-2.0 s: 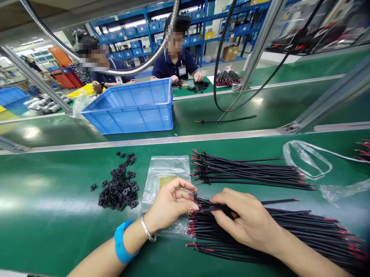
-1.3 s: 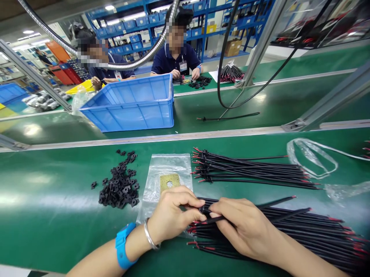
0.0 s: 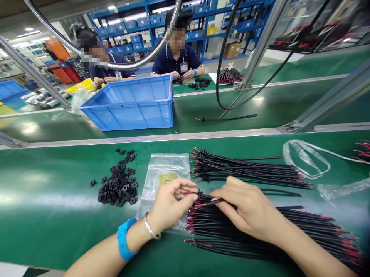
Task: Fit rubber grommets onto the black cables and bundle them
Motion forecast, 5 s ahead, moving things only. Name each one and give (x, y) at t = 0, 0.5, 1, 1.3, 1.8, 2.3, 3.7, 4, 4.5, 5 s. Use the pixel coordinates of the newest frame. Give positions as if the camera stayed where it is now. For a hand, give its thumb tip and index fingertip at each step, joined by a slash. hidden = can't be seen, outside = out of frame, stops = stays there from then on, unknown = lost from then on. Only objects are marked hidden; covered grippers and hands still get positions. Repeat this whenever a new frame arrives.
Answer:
black rubber grommet: (200, 195) (210, 174) hidden hidden hidden hidden hidden hidden hidden hidden
black cable with red wire ends: (246, 203) (254, 179) hidden hidden hidden hidden hidden hidden hidden hidden
black cable with red wire ends: (249, 193) (268, 181) (281, 185) (249, 195) (243, 199) (244, 200) (247, 207) (246, 207) (238, 195) (248, 171)
black rubber grommet: hidden hidden (128, 157) (172, 173) (179, 178) (187, 185) (204, 200) (203, 199) (194, 187) (208, 165)
left hand: (198, 198)/(196, 187) (134, 160)/(132, 154) (128, 157)/(130, 155) (166, 174)/(172, 170) (178, 184)/(181, 177) (184, 184)/(178, 174) (202, 206)/(200, 193) (197, 202)/(198, 190) (189, 188)/(189, 179) (128, 161)/(127, 157)
right hand: (219, 198)/(211, 199) (230, 172)/(225, 172) (232, 178)/(237, 161) (225, 197)/(218, 179) (214, 193)/(209, 191) (213, 193)/(208, 190) (212, 201)/(207, 203) (211, 201)/(206, 202) (221, 192)/(213, 185) (231, 166)/(226, 163)

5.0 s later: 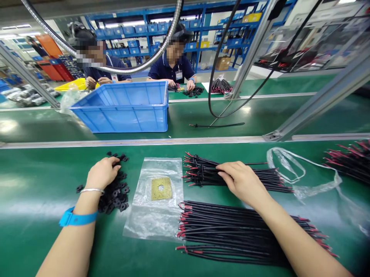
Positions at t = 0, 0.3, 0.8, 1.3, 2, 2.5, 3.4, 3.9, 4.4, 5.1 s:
black rubber grommet: hidden hidden hidden hidden hidden hidden (127, 164) (171, 187) (178, 189) (189, 197)
left hand: (119, 165)/(119, 161) (117, 165)/(117, 163) (113, 162)/(115, 158) (113, 165)/(117, 162) (113, 164)/(116, 161) (114, 162)/(119, 160) (128, 165)/(129, 161) (167, 188)/(173, 183) (176, 189)/(172, 178) (190, 209)/(184, 188)
right hand: (222, 171)/(217, 168) (221, 199)/(218, 198) (214, 201)/(210, 201) (221, 211)/(213, 202) (213, 205)/(215, 211) (217, 196)/(210, 193) (212, 211)/(212, 216) (215, 212)/(214, 216) (209, 200)/(208, 203) (208, 207)/(203, 206)

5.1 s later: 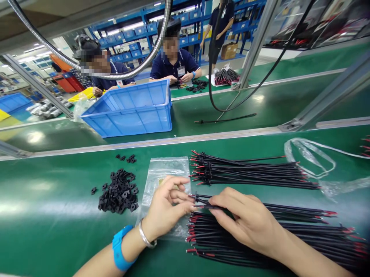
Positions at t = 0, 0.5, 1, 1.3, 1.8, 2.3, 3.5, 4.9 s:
black rubber grommet: (195, 198) (202, 213) (203, 211) (199, 201) (199, 199) (211, 173) hidden hidden
black cable with red wire ends: (251, 209) (251, 219) (246, 214) (244, 202) (248, 201) (259, 178) hidden hidden
black rubber grommet: hidden hidden hidden hidden hidden hidden (168, 182) (187, 193)
black cable with red wire ends: hidden hidden hidden hidden hidden hidden (266, 204) (249, 205)
left hand: (197, 210)/(190, 188) (212, 226)/(206, 212) (211, 220)/(205, 212) (200, 208)/(198, 196) (194, 202)/(195, 189) (141, 169)/(139, 161) (170, 181)/(171, 176) (187, 191)/(180, 194)
right hand: (216, 208)/(211, 206) (215, 216)/(211, 223) (211, 211)/(210, 218) (223, 205)/(217, 205) (235, 200)/(219, 197) (233, 171)/(225, 171) (219, 203)/(221, 195) (214, 199)/(210, 198)

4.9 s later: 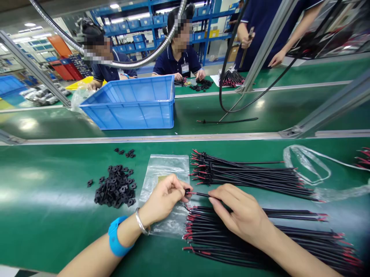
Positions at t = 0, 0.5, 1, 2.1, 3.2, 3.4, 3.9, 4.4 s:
black rubber grommet: (187, 192) (195, 200) (203, 209) (196, 204) (207, 171) (206, 171) hidden hidden
black cable with red wire ends: (249, 206) (248, 212) (248, 215) (250, 210) (247, 175) (244, 175) hidden hidden
black cable with red wire ends: hidden hidden hidden hidden hidden hidden (247, 209) (243, 203)
black cable with red wire ends: hidden hidden hidden hidden hidden hidden (248, 212) (244, 205)
black cable with red wire ends: hidden hidden hidden hidden hidden hidden (250, 215) (245, 208)
left hand: (187, 189)/(180, 192) (202, 212)/(195, 197) (209, 221)/(204, 201) (193, 204)/(192, 194) (182, 185)/(180, 181) (182, 184)/(180, 181) (185, 191)/(183, 187) (185, 190)/(181, 184)
right hand: (214, 199)/(210, 197) (213, 208)/(209, 207) (212, 212)/(208, 215) (208, 209)/(205, 207) (226, 171)/(222, 170) (222, 173)/(221, 170) (258, 209)/(254, 209) (252, 204)/(244, 199)

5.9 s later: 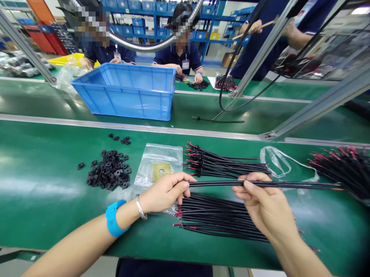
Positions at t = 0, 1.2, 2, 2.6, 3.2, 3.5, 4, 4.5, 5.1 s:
black rubber grommet: hidden hidden hidden (170, 167) (181, 177) (187, 177) (192, 187) (197, 197) (199, 195)
black cable with red wire ends: (254, 183) (228, 192) (222, 189) (237, 187) (233, 189) (231, 188) (232, 190) stops
black cable with red wire ends: (257, 185) (229, 194) (222, 192) (238, 190) (238, 188) (239, 186) (236, 187) (231, 191) (231, 190)
black cable with red wire ends: (260, 186) (230, 196) (222, 194) (239, 192) (239, 190) (241, 188) (238, 189) (233, 193) (233, 193)
left hand: (189, 183)/(195, 183) (180, 187)/(181, 191) (125, 160)/(127, 158) (170, 170)/(171, 168) (178, 175)/(177, 167) (189, 175)/(180, 171) (195, 198)/(187, 176) (203, 203)/(202, 194) (206, 201)/(204, 194)
right hand: (242, 182)/(245, 181) (194, 191)/(197, 195) (196, 189)/(194, 189) (204, 184)/(204, 186) (209, 191)/(205, 189) (208, 192)/(202, 189) (207, 195)/(202, 192) (212, 200)/(201, 199) (214, 199)/(203, 200)

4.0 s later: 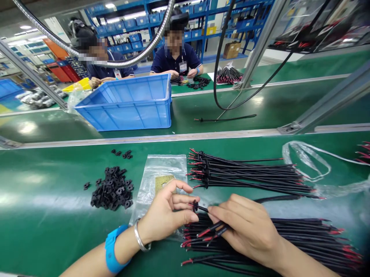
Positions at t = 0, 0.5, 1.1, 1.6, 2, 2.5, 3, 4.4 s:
black rubber grommet: (195, 206) (203, 219) (205, 216) (201, 207) (203, 188) stops
black cable with red wire ends: (246, 209) (242, 211) (243, 209) (245, 205) (253, 191) stops
black cable with red wire ends: (251, 205) (245, 210) (246, 209) (254, 206) (298, 200) (281, 201) (257, 213) (253, 223)
black cable with red wire ends: (254, 208) (248, 213) (249, 212) (257, 209) (301, 203) (283, 205) (260, 216) (259, 225)
black rubber grommet: hidden hidden hidden hidden hidden hidden (121, 166) (194, 205)
left hand: (200, 221)/(190, 192) (211, 227)/(209, 215) (214, 224)/(211, 214) (195, 206)/(195, 201) (195, 193)/(197, 184) (122, 171)/(122, 166) (117, 165)/(117, 167) (200, 217)/(189, 196)
right hand: (216, 215)/(208, 212) (223, 222)/(208, 221) (225, 220)/(210, 221) (227, 209)/(212, 207) (250, 186)/(249, 191) (229, 192)/(234, 183) (222, 200)/(215, 197) (219, 216)/(211, 214)

